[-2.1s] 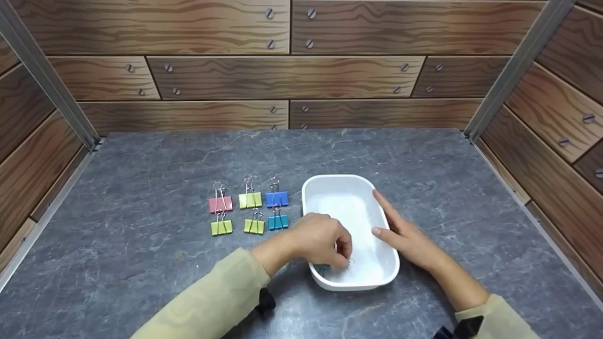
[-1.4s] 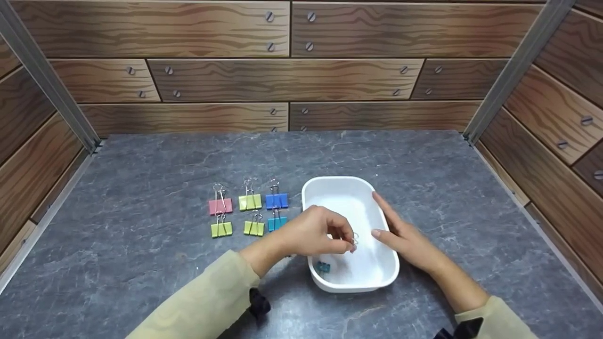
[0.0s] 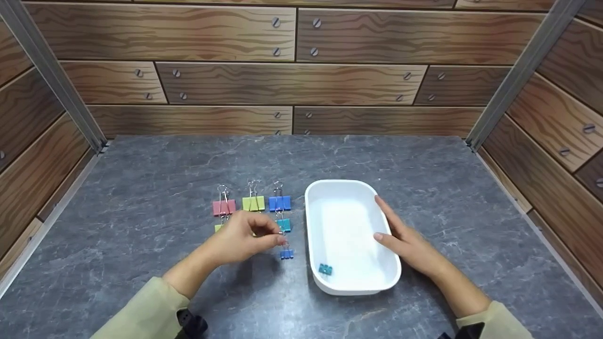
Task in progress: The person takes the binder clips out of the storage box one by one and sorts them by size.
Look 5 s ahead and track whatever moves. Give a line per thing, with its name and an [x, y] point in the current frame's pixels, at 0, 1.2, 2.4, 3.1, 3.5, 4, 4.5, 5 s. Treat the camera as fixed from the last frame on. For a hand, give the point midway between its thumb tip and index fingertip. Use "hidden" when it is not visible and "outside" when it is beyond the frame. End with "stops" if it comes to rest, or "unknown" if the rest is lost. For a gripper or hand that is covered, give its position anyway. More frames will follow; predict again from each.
left hand: [293, 245] [272, 253] [269, 254] [276, 243] [324, 244] [343, 257] [339, 269] [337, 272]

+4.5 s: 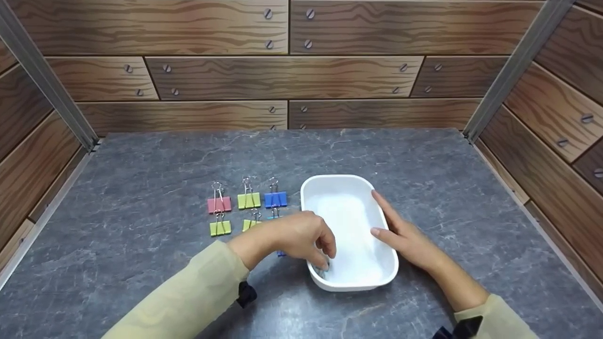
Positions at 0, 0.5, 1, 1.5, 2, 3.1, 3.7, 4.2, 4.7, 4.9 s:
small teal binder clip: hidden hidden hidden hidden hidden [327, 266] [337, 249] [305, 227] [254, 234] [240, 240]
left hand: [336, 265] [335, 268] [335, 269] [335, 268] [337, 265] [341, 256] [344, 240] [313, 218] [266, 224] [254, 229]

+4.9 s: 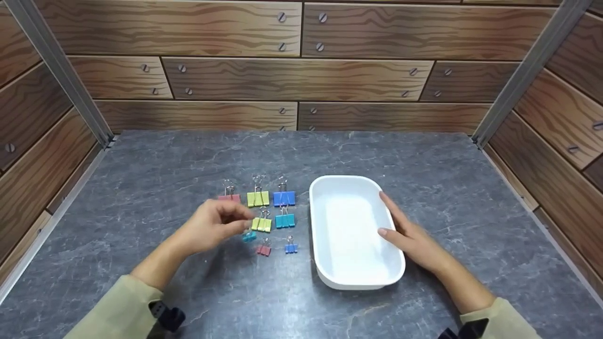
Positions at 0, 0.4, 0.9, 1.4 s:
small teal binder clip: [249, 236] [235, 247] [233, 251] [235, 252]
left hand: [263, 226] [249, 236] [247, 242] [248, 243]

